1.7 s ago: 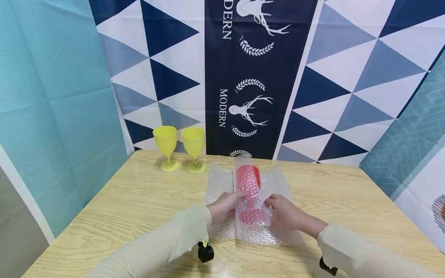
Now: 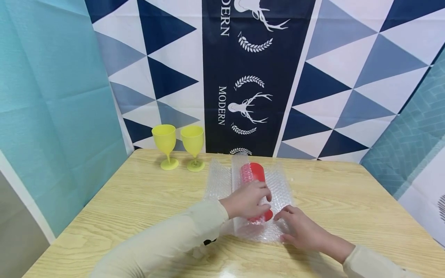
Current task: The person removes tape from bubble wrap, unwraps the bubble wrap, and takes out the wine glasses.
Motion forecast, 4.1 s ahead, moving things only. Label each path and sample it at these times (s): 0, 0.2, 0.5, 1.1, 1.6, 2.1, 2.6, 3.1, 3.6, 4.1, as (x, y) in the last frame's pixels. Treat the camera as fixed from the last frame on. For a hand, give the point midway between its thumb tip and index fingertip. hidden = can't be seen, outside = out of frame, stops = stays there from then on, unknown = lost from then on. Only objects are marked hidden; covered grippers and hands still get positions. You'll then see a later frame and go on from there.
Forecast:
left hand: (276, 204) (274, 207) (259, 211) (242, 217) (225, 216) (218, 217) (219, 218) (229, 211) (247, 183) (254, 163)

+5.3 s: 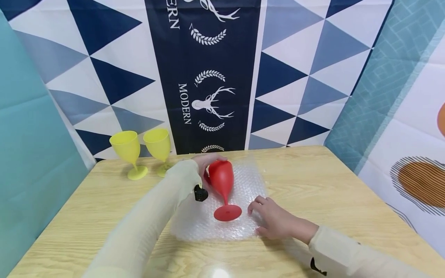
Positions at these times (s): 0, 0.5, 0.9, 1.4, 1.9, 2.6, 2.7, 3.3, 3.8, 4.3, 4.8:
red plastic wine glass: (222, 183) (221, 183) (220, 181) (219, 183) (216, 189) (219, 201) (217, 202) (193, 192) (169, 173) (138, 155) (133, 161)
left hand: (228, 164) (227, 164) (228, 160) (230, 158) (227, 163) (226, 177) (225, 178) (197, 169) (169, 152) (134, 138) (134, 145)

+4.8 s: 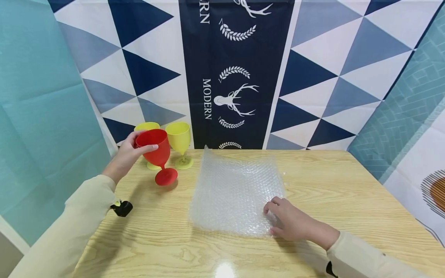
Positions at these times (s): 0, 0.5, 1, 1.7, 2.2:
left hand: (158, 137) (161, 141) (163, 143) (170, 178) (176, 181)

